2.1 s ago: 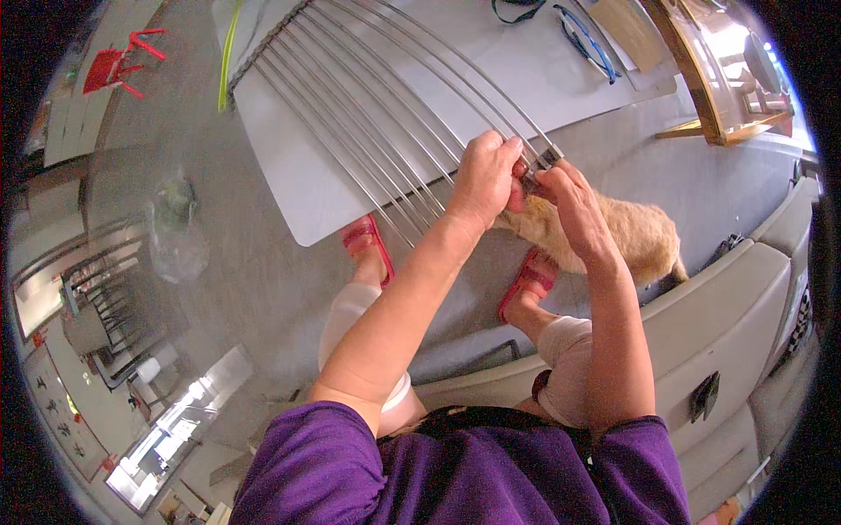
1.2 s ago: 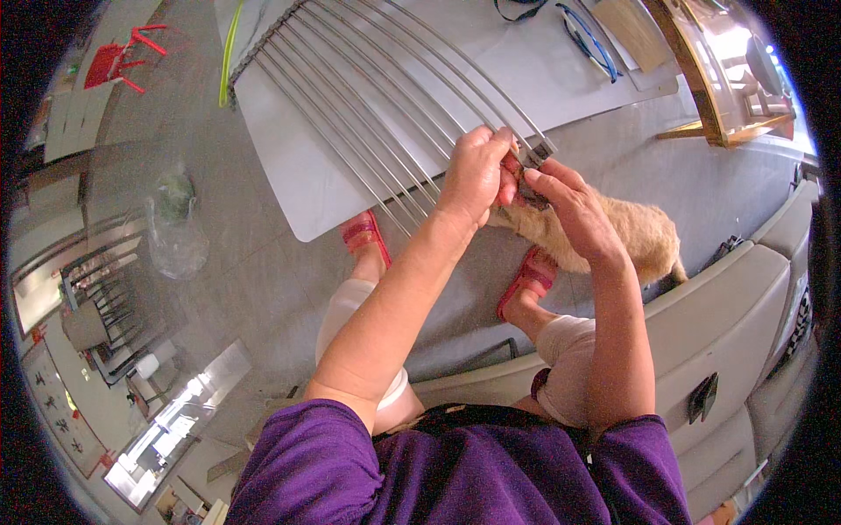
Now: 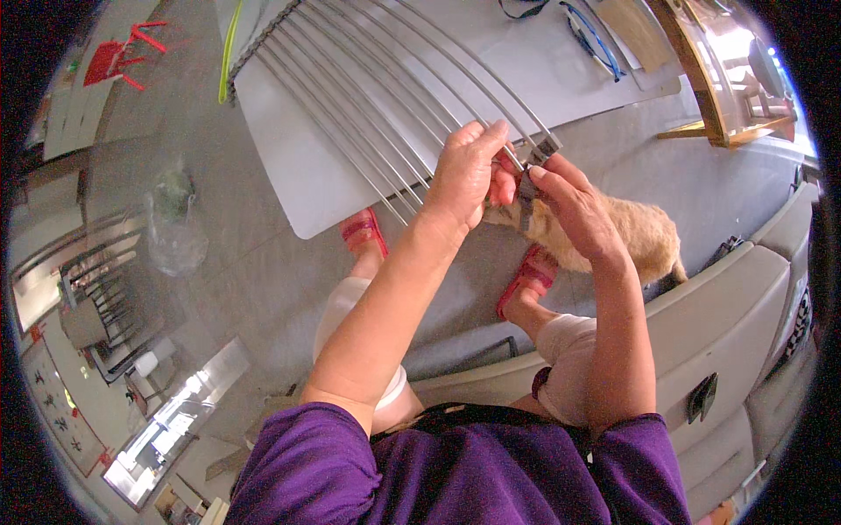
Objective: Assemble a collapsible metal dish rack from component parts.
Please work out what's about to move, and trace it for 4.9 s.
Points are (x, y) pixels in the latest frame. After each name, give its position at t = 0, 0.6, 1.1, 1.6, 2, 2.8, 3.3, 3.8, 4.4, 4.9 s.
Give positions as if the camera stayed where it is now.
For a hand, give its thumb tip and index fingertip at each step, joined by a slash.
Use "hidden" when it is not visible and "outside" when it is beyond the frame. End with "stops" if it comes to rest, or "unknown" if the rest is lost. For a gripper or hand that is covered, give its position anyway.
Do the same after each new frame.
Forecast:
roll-up metal rod dish rack: (386, 96) (384, 97) (387, 95) (398, 89) (395, 93) (396, 89) (395, 90) (398, 79) (401, 88) (399, 87)
gray silicone connector strip: (527, 186) (522, 167) (527, 156) (530, 165) (538, 159) (547, 151) (547, 154) (548, 155) (545, 154) (538, 152)
left hand: (502, 122)/(504, 146) (501, 119)/(507, 144) (506, 124)/(518, 147) (473, 142)/(469, 151) (500, 166)/(500, 173) (511, 132)/(509, 141) (515, 125)/(517, 133) (515, 125)/(517, 132) (513, 121)/(513, 128) (514, 121)/(511, 124)
right hand: (538, 170)/(530, 181) (520, 175)/(525, 185) (521, 169)/(522, 178) (556, 147)/(545, 152) (541, 157)/(534, 146) (546, 161)/(543, 167) (546, 165)/(545, 170) (549, 167)/(550, 175) (547, 166)/(546, 165) (539, 165)/(543, 161)

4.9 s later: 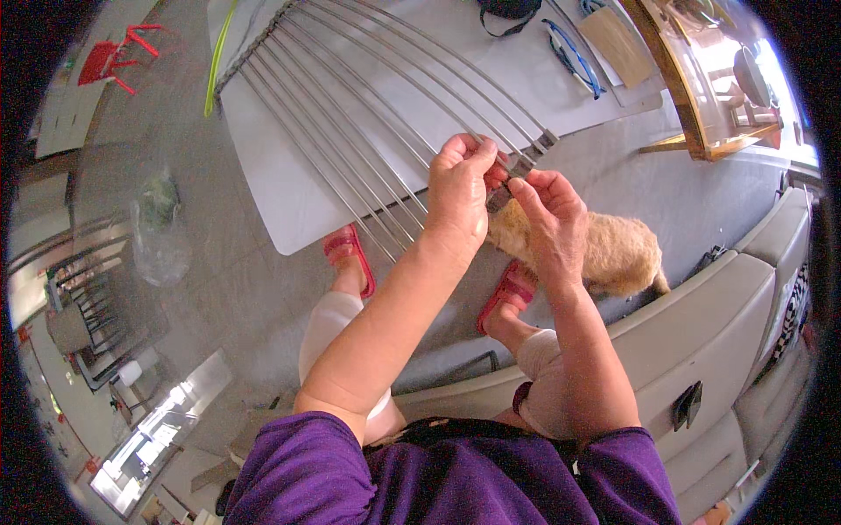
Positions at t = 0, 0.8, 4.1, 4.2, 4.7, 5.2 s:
gray silicone connector strip: (516, 171) (523, 172) (534, 183) (533, 180) (520, 177) (518, 187)
left hand: (492, 139)/(489, 143) (498, 143)/(495, 145) (497, 147)/(503, 149) (502, 146)/(507, 150) (483, 159)/(496, 159) (472, 194)/(474, 191)
right hand: (517, 183)/(521, 180) (726, 163)/(696, 134) unknown

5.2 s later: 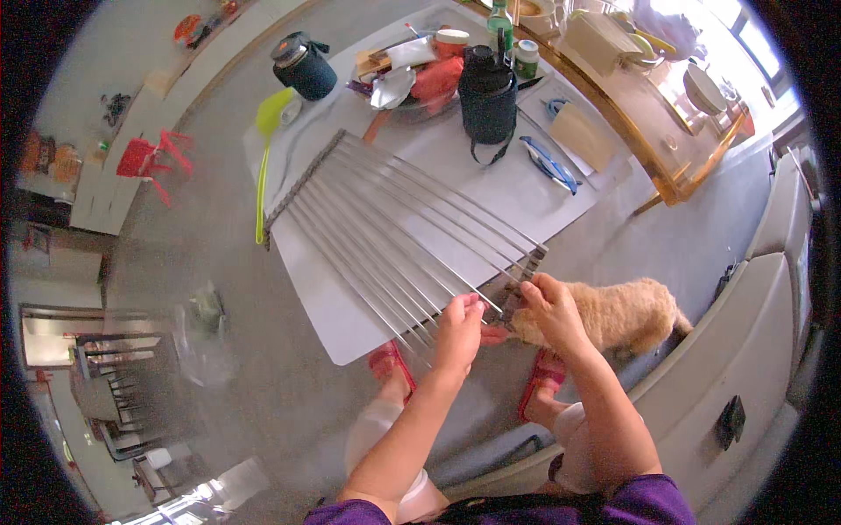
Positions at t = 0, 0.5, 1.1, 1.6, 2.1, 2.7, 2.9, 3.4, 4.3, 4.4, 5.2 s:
left hand: (479, 301)/(481, 298) (488, 292)/(492, 292) (497, 273)/(498, 280) (500, 268)/(504, 274) (497, 269)/(500, 277) (496, 269)/(496, 275) (492, 272)/(495, 278) (471, 305)/(472, 306) (493, 280)/(497, 288) stops
right hand: (525, 284)/(527, 291) (522, 288)/(518, 287) (527, 295)/(528, 294) (531, 293)/(528, 291) (524, 296)/(524, 296) (518, 293)/(523, 292) (509, 307)/(515, 307) (518, 294)/(522, 305) (520, 302)/(524, 311) stops

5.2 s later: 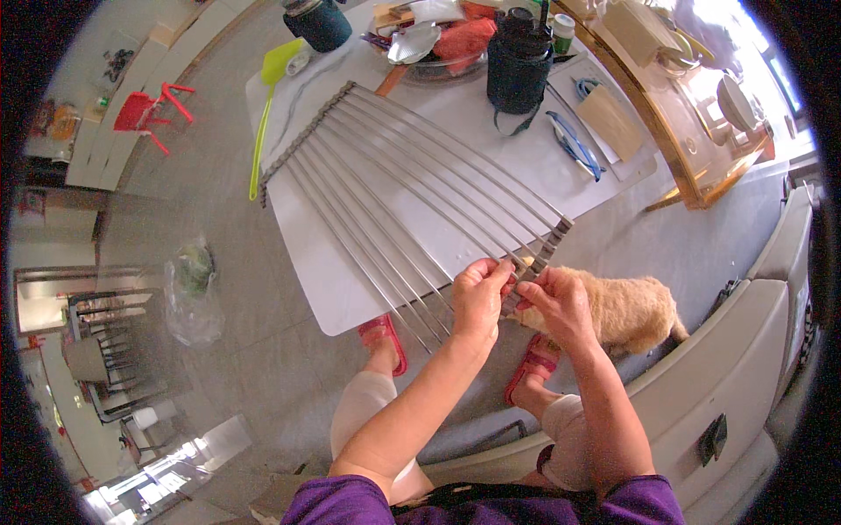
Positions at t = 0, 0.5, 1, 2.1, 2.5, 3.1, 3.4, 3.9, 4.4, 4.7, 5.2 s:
left hand: (508, 261)/(511, 266) (509, 257)/(511, 267) (459, 281)/(467, 283) (488, 266)/(494, 267) (496, 251)/(500, 255) (489, 249)/(495, 256) (491, 250)/(498, 258) (493, 251)/(503, 251) (468, 296)/(464, 295) (487, 283)/(497, 286) (500, 269)/(505, 275)
right hand: (524, 285)/(527, 291) (524, 282)/(525, 285) (524, 291)/(517, 290) (542, 274)/(541, 283) (537, 285)/(531, 285) (530, 295)/(535, 295) (525, 290)/(533, 294) (526, 299)/(529, 295) (530, 289)/(537, 299) (528, 291)/(529, 302) (530, 296)/(532, 301)

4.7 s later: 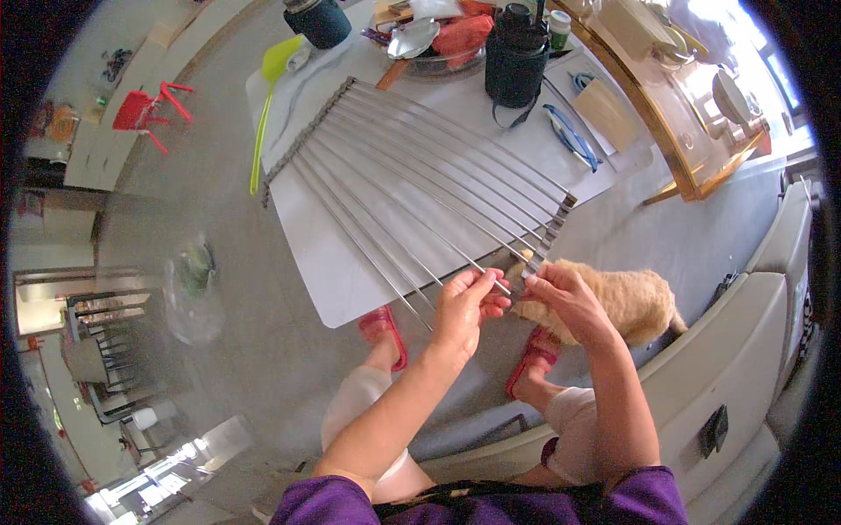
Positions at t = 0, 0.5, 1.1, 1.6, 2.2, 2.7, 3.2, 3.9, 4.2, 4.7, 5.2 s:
left hand: (489, 272)/(498, 275) (501, 257)/(506, 263) (502, 257)/(505, 268) (502, 257)/(505, 260) (459, 288)/(459, 283) (487, 264)/(489, 266) (488, 257)/(490, 262) (487, 253)/(491, 260) (488, 257)/(489, 264) (464, 267)/(470, 272) (479, 285)/(480, 282)
right hand: (529, 279)/(530, 290) (531, 283)/(533, 289) (524, 285)/(531, 292) (516, 291)/(518, 290) (525, 286)/(521, 296) (526, 283)/(520, 291) (527, 288)/(524, 297) (524, 287)/(524, 299) (518, 286)/(520, 301) (509, 294)/(515, 292) (515, 299)/(514, 297)

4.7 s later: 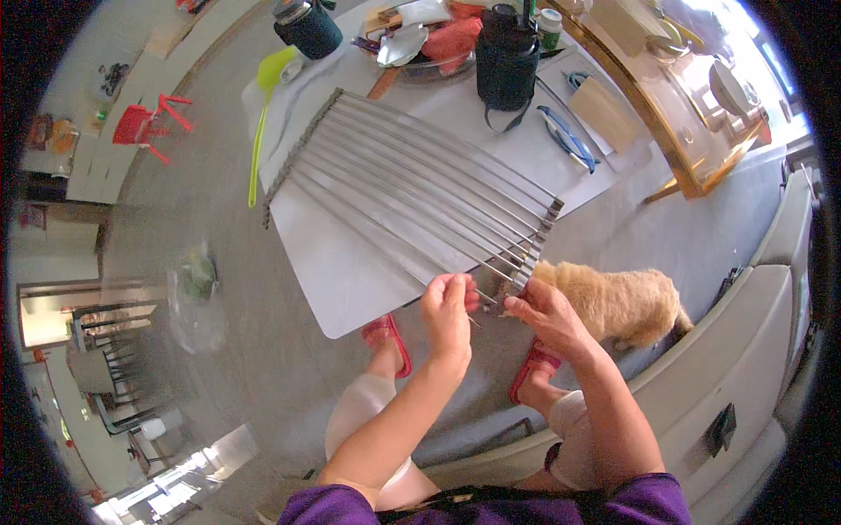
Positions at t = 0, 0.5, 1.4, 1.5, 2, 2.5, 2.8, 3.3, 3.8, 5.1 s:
gray silicone connector strip: (528, 262) (527, 269) (524, 274) (524, 274) (524, 275) (525, 270) (525, 270) (525, 278) stops
left hand: (462, 273)/(469, 279) (478, 291)/(479, 288) (479, 272)/(484, 276) (479, 270)/(484, 276) (480, 271)/(485, 276) (481, 268)/(488, 272) (453, 277)/(461, 277) (478, 292)/(483, 295) (481, 282)/(486, 287) (482, 280)/(485, 286)
right hand: (509, 300)/(515, 297) (514, 305)/(515, 302) (516, 306)/(520, 318) (518, 305)/(518, 317) (512, 302)/(515, 313) (509, 301)/(518, 305) (510, 312)/(518, 310) (512, 314)/(513, 319) (516, 316)/(522, 324) (515, 313)/(520, 321)

